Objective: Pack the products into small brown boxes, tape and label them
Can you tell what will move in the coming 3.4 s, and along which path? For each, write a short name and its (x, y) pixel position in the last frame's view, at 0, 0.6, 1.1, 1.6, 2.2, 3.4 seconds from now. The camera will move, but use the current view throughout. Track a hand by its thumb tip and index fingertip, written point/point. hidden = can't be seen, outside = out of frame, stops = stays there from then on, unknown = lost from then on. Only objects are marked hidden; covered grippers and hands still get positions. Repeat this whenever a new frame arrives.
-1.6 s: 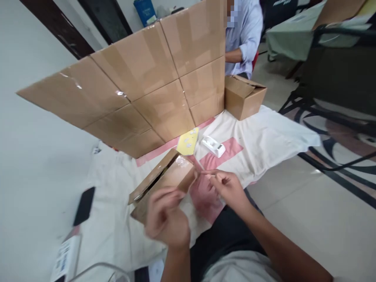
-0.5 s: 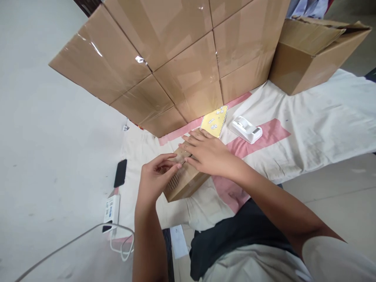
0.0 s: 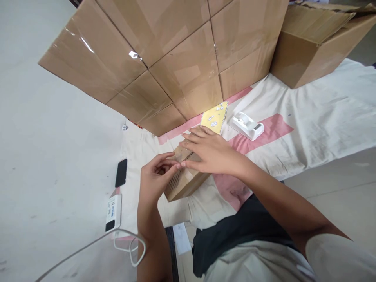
small brown cardboard box: (187, 171) (187, 170) (186, 170) (186, 168) (185, 169) (185, 159)
left hand: (180, 164)/(175, 155) (180, 160)/(176, 154) (177, 154)/(170, 140) (172, 148)/(171, 145) (188, 173)/(176, 151) (172, 167)/(168, 154)
right hand: (181, 163)/(181, 145) (185, 179)/(179, 147) (185, 179)/(179, 149) (183, 167)/(180, 148) (187, 160)/(182, 150) (210, 108)/(209, 111)

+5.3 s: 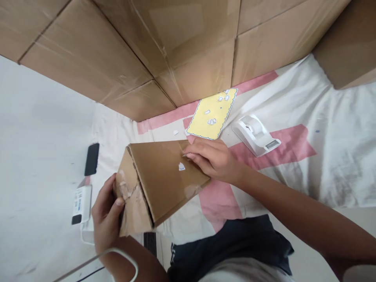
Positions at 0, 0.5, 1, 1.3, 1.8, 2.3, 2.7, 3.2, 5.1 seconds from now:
small white label sticker: (182, 166) (189, 162) (189, 162) (187, 163) (184, 163) (181, 163) (181, 161) (185, 164) hidden
right hand: (188, 154)/(184, 157) (191, 151)/(186, 155) (190, 154)/(184, 158) (189, 158)/(184, 161) (186, 164)/(184, 165) (188, 178)/(180, 165) (194, 153)/(188, 154) (189, 174)/(188, 170) unknown

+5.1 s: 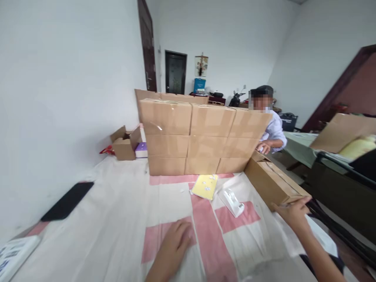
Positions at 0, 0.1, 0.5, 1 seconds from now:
left hand: (188, 235)/(193, 226) (175, 233)/(176, 211) (123, 190)/(116, 180) (131, 188)/(127, 185)

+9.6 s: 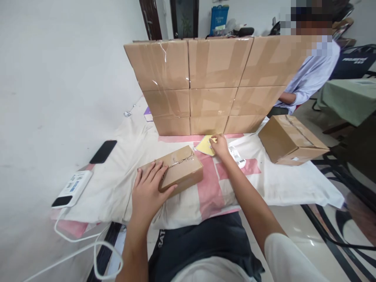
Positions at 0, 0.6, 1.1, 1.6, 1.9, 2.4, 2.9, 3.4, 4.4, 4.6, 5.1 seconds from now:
small brown cardboard box: (173, 172) (163, 173) (155, 181) (153, 184) (150, 185) (151, 179) (144, 177) (150, 174) (157, 170) (163, 169) (174, 165)
small white label sticker: (211, 140) (203, 149) (196, 155) (196, 158) (196, 159) (195, 158) (192, 154) (195, 155) hidden hidden hidden
left hand: (172, 182)/(168, 166) (169, 177)/(166, 160) (164, 181)/(166, 162) (158, 182)/(162, 161) (159, 182)/(163, 161) (161, 181)/(164, 159) (158, 178)/(158, 157) (163, 177)/(164, 157) (170, 173)/(167, 154) (169, 175)/(167, 156) (170, 173)/(168, 158)
right hand: (212, 140)/(211, 139) (204, 148)/(201, 151) (198, 155)/(196, 159) (198, 157)/(197, 161) (196, 160)/(197, 162) (196, 159)/(195, 161) (198, 165)/(195, 161) (197, 166)/(195, 159) (202, 162)/(197, 148) (193, 177)/(194, 145) (194, 175)/(194, 146)

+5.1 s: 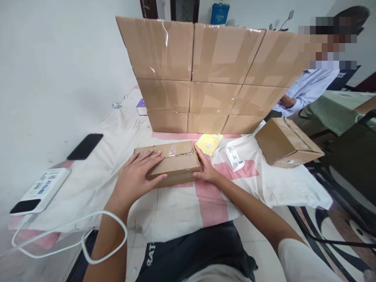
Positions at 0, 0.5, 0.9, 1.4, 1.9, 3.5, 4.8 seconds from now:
small brown cardboard box: (169, 164) (168, 164) (169, 164) (181, 175) (328, 211) (224, 131) hidden
left hand: (165, 174)/(164, 156) (120, 163)/(132, 144) (128, 168)/(138, 148) (131, 168)/(146, 151) (142, 176)/(158, 158) (138, 151)/(139, 138) (138, 139)/(135, 135)
right hand: (192, 176)/(193, 144) (211, 180)/(219, 150) (196, 180)/(205, 144) (206, 189)/(205, 168) (375, 247)/outside unknown

